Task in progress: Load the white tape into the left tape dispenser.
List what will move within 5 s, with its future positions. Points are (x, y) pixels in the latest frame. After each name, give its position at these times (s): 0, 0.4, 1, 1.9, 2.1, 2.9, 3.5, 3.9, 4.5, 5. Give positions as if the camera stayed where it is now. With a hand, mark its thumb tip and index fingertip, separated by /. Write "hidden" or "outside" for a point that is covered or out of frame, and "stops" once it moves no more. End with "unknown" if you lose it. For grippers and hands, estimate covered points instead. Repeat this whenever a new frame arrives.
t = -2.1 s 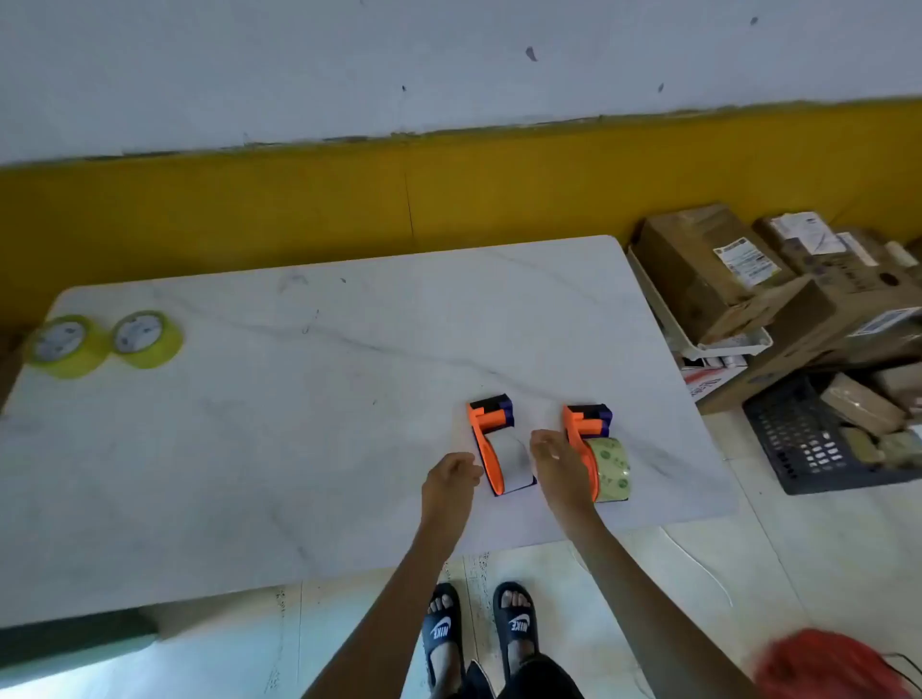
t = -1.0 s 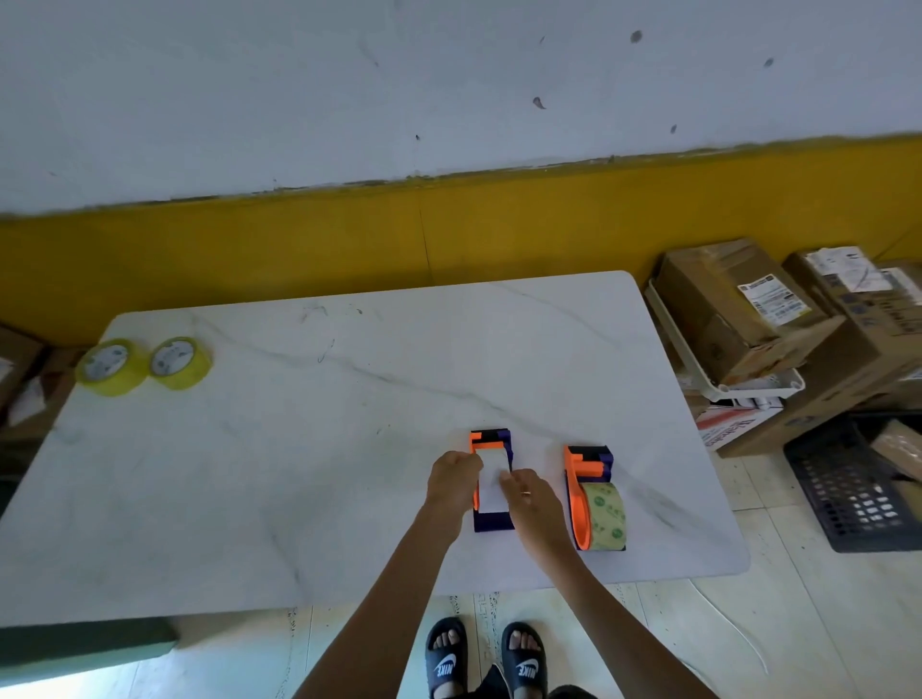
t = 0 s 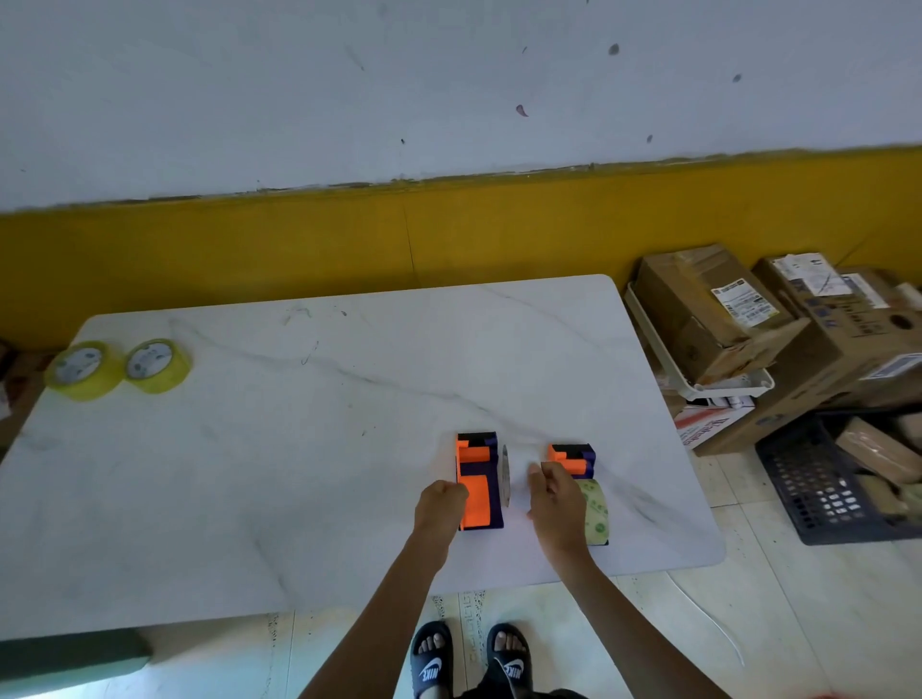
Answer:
white tape roll: (520, 477) (518, 481) (453, 450) (207, 447) (192, 436) (181, 376) (223, 361) (226, 359) (249, 362) (247, 357)
left hand: (459, 501)/(461, 501) (451, 501)/(460, 502) (435, 440)/(443, 456) (168, 437)/(183, 442) (154, 430)/(168, 432) (140, 362)/(153, 370) (188, 347)/(196, 354) (189, 339)/(197, 345) (248, 346)/(251, 360) (216, 330)/(220, 333)
right hand: (534, 466)/(534, 493) (533, 471)/(534, 496) (463, 429)/(466, 457) (192, 426)/(198, 451) (174, 417)/(178, 442) (172, 353)/(172, 366) (213, 339)/(216, 353) (216, 337)/(219, 352) (273, 330)/(267, 348) (262, 310)/(259, 328)

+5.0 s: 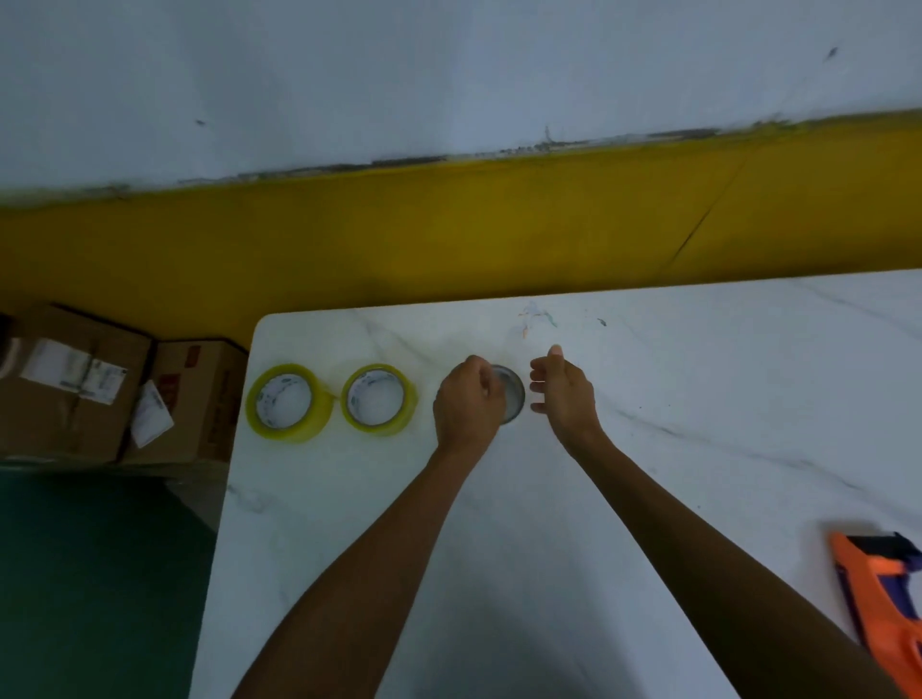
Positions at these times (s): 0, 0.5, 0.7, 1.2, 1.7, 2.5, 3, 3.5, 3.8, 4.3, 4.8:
yellow tape roll: (379, 399) (381, 396) (381, 396) (396, 356) (409, 386) (622, 603) outside outside outside outside outside
left hand: (490, 375)/(490, 375) (403, 421)/(400, 411) (400, 419)/(397, 401) (389, 357)/(400, 359) (394, 387)/(412, 395) (682, 690)/(651, 630) outside outside outside outside outside
right hand: (558, 348)/(531, 363) (515, 353)/(485, 372) (515, 360)/(490, 375) (412, 351)/(409, 360) (408, 386)/(408, 399) (686, 667)/(655, 652) outside outside outside outside outside

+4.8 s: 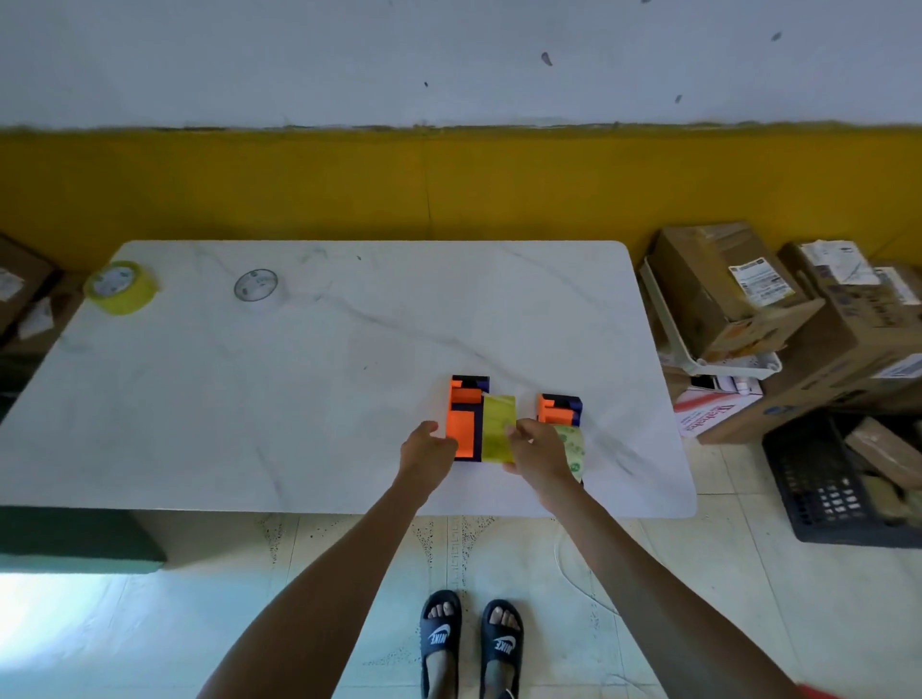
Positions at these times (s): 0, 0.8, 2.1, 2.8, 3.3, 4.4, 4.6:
yellow tape roll: (498, 428) (466, 419) (448, 426) (448, 433) (446, 438) (427, 428) (421, 428)
orange and blue tape dispenser: (467, 418) (462, 422) (458, 422) (462, 438) (457, 427) (444, 429) (441, 430)
left hand: (448, 442)/(436, 422) (441, 415)/(455, 419) (440, 404)/(419, 438) (451, 451)/(440, 433) (432, 401)/(431, 405) (438, 456)/(424, 430) (428, 457)/(415, 435)
right hand: (516, 435)/(518, 449) (481, 415)/(475, 433) (474, 395)/(467, 399) (467, 405)/(466, 411) (469, 415)/(477, 417) (516, 392)/(511, 385) (523, 388)/(521, 380)

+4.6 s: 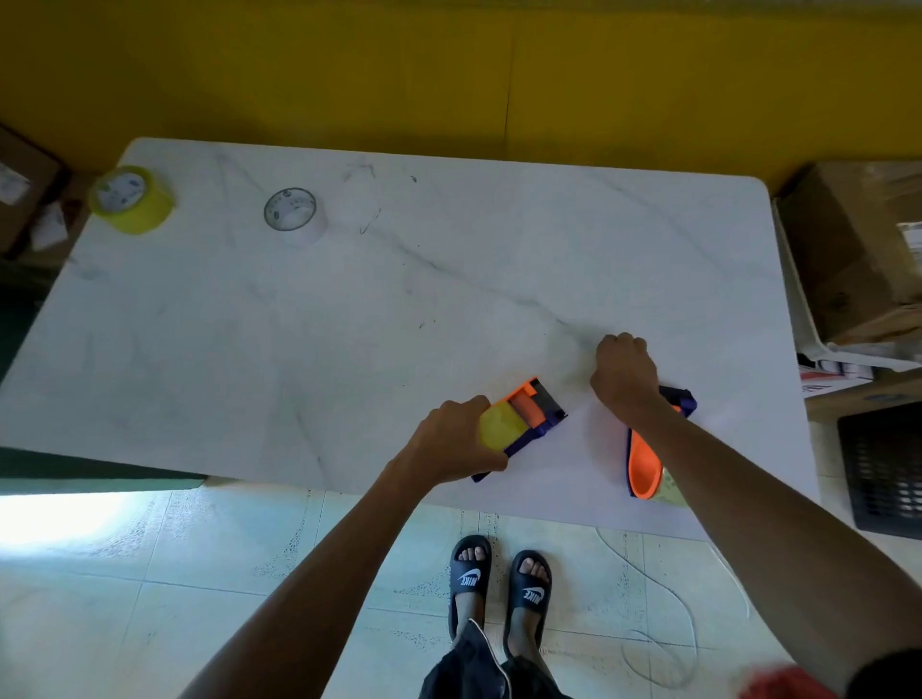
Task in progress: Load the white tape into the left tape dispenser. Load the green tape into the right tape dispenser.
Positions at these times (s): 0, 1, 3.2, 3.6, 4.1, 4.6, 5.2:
green patterned tape roll: (670, 483) (670, 483) (670, 483) (670, 483) (670, 483) (679, 471) (685, 456)
yellow tape roll: (500, 427) (470, 421) (505, 426) stops
orange and blue tape dispenser: (519, 424) (499, 390) (505, 404) stops
left hand: (502, 458)/(487, 428) (496, 441)/(473, 415) (461, 192)/(446, 184) (506, 183)/(490, 208) (641, 373)/(627, 410) (641, 458)/(665, 468) (675, 415)/(696, 439)
right hand: (619, 373)/(615, 360) (508, 388)/(494, 381) (717, 196)/(684, 222) (747, 182)/(705, 204) (786, 379)/(733, 406) (724, 456)/(692, 468) (712, 443)/(701, 470)

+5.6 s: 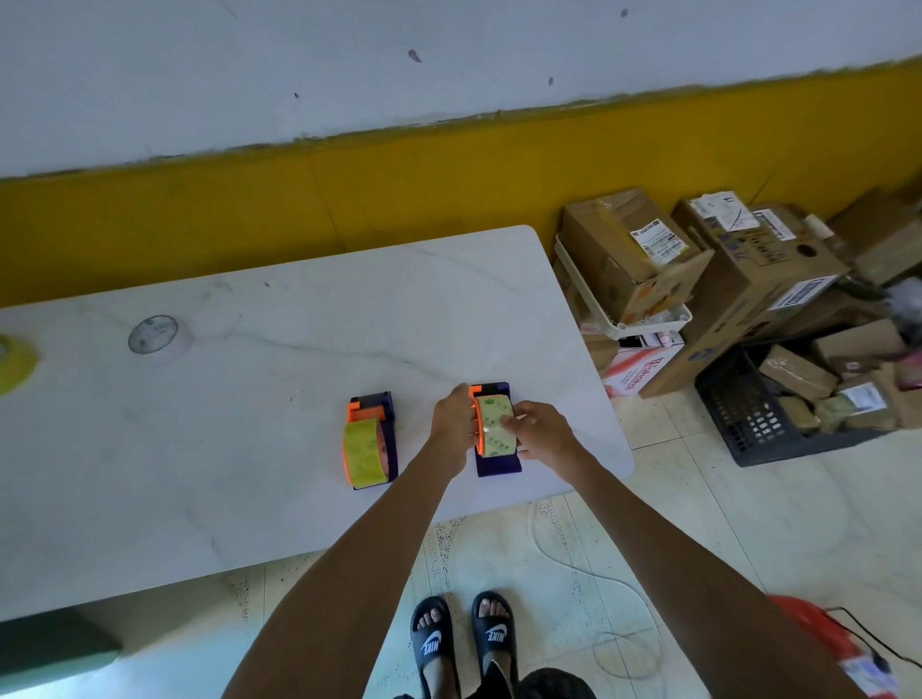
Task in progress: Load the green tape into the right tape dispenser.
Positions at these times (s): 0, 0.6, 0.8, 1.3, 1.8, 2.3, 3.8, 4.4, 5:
green patterned tape roll: (496, 425) (561, 406) (539, 392) (384, 328) (42, 421) outside (80, 352) stops
left hand: (467, 394)/(484, 406) (480, 446)/(485, 435) (469, 398)/(481, 398) (358, 334)/(370, 321) outside/(23, 425) outside (57, 365)/(75, 363) outside outside
right hand: (504, 416)/(504, 422) (573, 401)/(570, 407) (550, 388)/(546, 393) (389, 326)/(389, 333) (29, 422)/(26, 428) outside (76, 356)/(85, 356) (69, 366)/(70, 368) outside

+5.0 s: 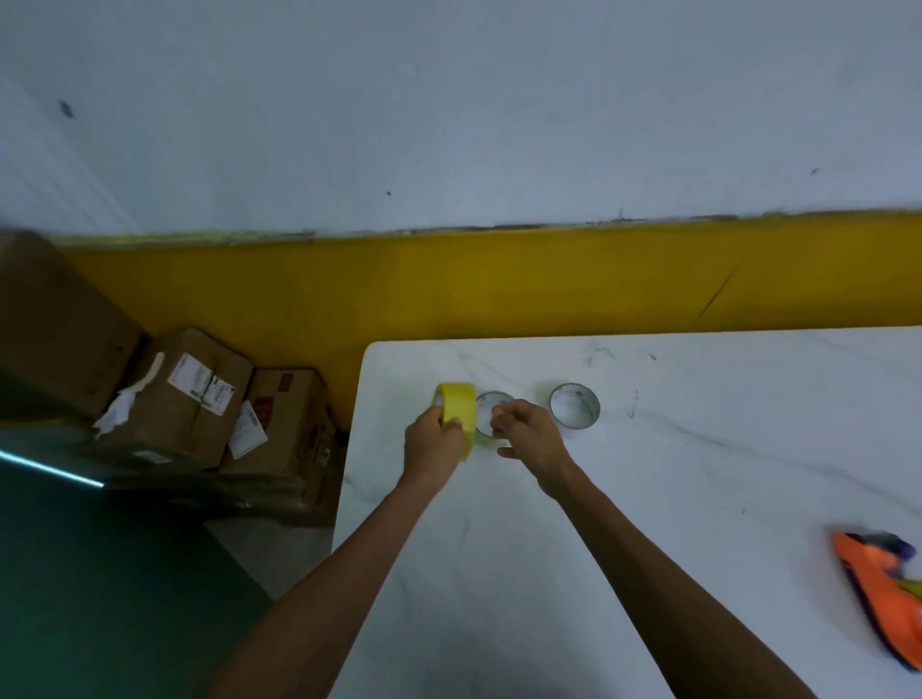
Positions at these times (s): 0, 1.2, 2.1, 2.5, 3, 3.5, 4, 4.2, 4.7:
yellow tape roll: (455, 418) outside outside outside outside outside outside outside outside
left hand: (454, 421)/(452, 418) outside outside outside outside outside outside outside outside
right hand: (497, 412)/(489, 417) outside outside outside outside outside outside outside outside

